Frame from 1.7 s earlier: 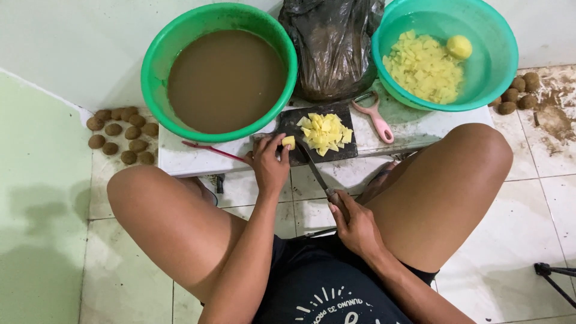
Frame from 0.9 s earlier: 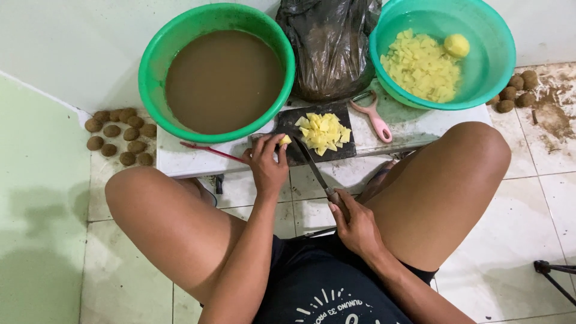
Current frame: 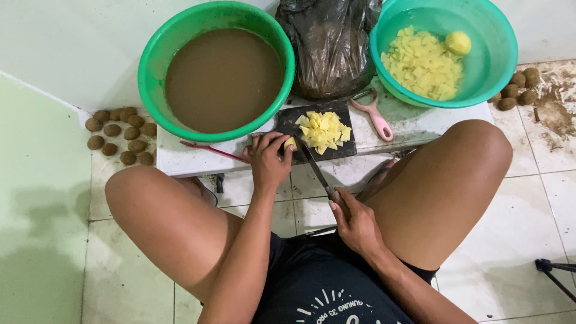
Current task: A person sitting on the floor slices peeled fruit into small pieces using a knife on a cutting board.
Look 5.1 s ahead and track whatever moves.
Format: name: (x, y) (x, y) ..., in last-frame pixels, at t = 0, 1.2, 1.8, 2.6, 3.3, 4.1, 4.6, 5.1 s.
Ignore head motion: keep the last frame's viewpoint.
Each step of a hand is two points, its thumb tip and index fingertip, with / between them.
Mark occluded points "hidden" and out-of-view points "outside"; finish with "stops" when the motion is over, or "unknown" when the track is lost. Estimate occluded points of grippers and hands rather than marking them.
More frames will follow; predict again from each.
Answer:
kitchen knife with dark blade: (320, 176) (321, 175) (322, 175) (321, 173) (316, 178) (307, 171) (318, 181) (314, 177)
right hand: (332, 206)/(336, 190) (333, 203)/(337, 188) (335, 204)/(338, 189) (333, 205)/(335, 189) (326, 208)/(329, 190) (311, 195)/(316, 179) (328, 213)/(331, 193) (325, 212)/(329, 191)

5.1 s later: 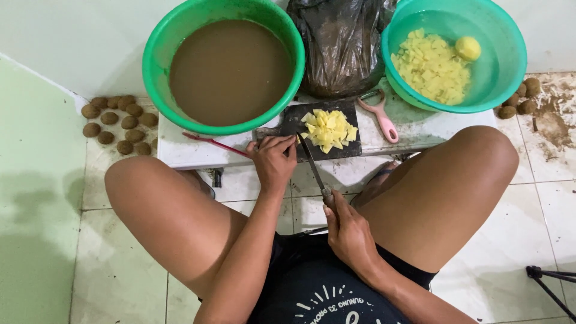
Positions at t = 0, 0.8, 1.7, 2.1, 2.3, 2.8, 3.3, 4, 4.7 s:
kitchen knife with dark blade: (318, 176) (312, 171) (321, 178) (316, 176) (313, 172) (311, 169) (321, 176) (331, 177) (328, 180)
right hand: (328, 212)/(333, 191) (316, 198)/(320, 182) (332, 214)/(333, 196) (326, 209)/(332, 189) (319, 201)/(324, 183) (316, 195)/(321, 178) (330, 204)/(333, 188) (345, 207)/(349, 190) (339, 208)/(343, 191)

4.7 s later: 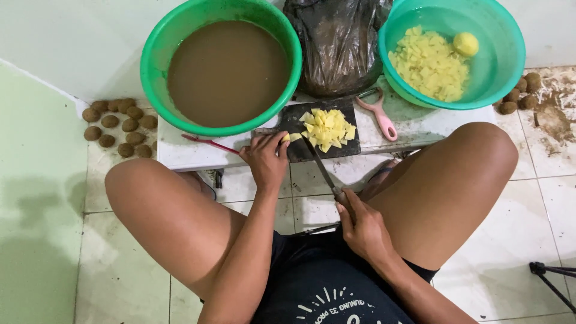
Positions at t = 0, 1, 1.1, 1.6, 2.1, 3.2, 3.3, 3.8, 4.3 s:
kitchen knife with dark blade: (328, 179) (324, 174) (324, 174) (323, 176) (319, 176) (310, 170) (311, 173) (329, 174) (343, 171)
left hand: (287, 139)/(286, 132) (288, 140)/(284, 132) (287, 140)/(284, 132) (289, 141)/(291, 135) (290, 144)/(292, 139) (291, 143)/(292, 139) (291, 143)/(292, 137) (284, 141)/(281, 135) (311, 138)/(301, 120)
right hand: (339, 207)/(343, 190) (335, 203)/(339, 185) (335, 204)/(338, 186) (335, 204)/(337, 186) (331, 204)/(333, 187) (318, 196)/(322, 179) (318, 200)/(323, 183) (343, 204)/(348, 185) (356, 201)/(357, 179)

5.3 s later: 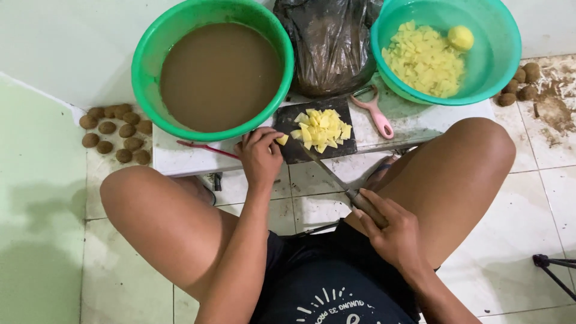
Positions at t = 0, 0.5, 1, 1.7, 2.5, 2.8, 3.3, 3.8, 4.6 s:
kitchen knife with dark blade: (337, 180) (333, 183) (321, 171) (311, 169) (307, 171) (316, 184) (311, 174) (305, 168) (312, 174)
left hand: (273, 144)/(281, 138) (283, 139)/(285, 129) stops
right hand: (358, 214)/(363, 191) (347, 210)/(353, 193) (333, 202)/(336, 185) (321, 199)/(325, 181) (315, 201)/(322, 181) (329, 216)/(332, 196) (321, 203)/(326, 184) (315, 195)/(319, 177) (324, 204)/(327, 184)

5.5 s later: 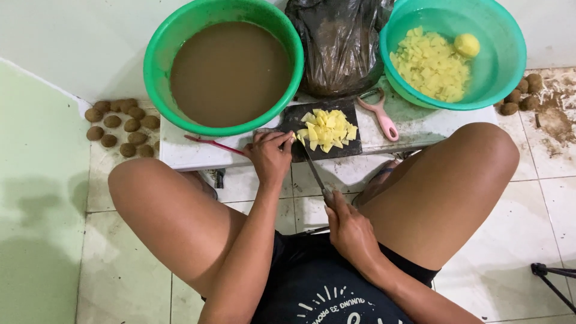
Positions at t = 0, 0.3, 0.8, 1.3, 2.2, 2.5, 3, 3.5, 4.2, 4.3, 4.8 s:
right hand: (328, 212)/(336, 192) (334, 213)/(339, 191) (328, 203)/(331, 185) (322, 202)/(326, 183) (322, 203)/(327, 183) (320, 201)/(325, 182) (337, 216)/(339, 198) (326, 204)/(329, 186) (327, 209)/(330, 192) (332, 212)/(335, 195) (329, 207)/(330, 188)

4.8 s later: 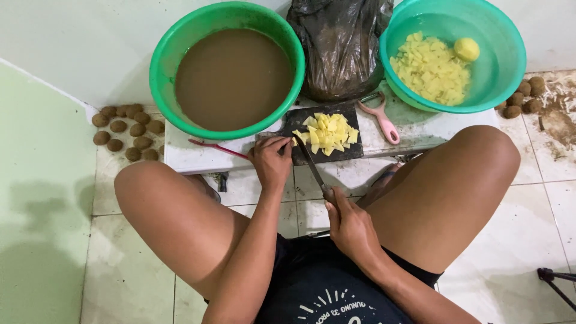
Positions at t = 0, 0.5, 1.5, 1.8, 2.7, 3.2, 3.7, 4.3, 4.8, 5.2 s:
right hand: (330, 207)/(331, 188) (325, 207)/(329, 189) (322, 201)/(325, 183) (330, 205)/(332, 187) (320, 200)/(324, 182) (337, 216)/(340, 196) (327, 209)/(332, 187) (332, 217)/(336, 198) (327, 204)/(328, 185) (324, 201)/(327, 182)

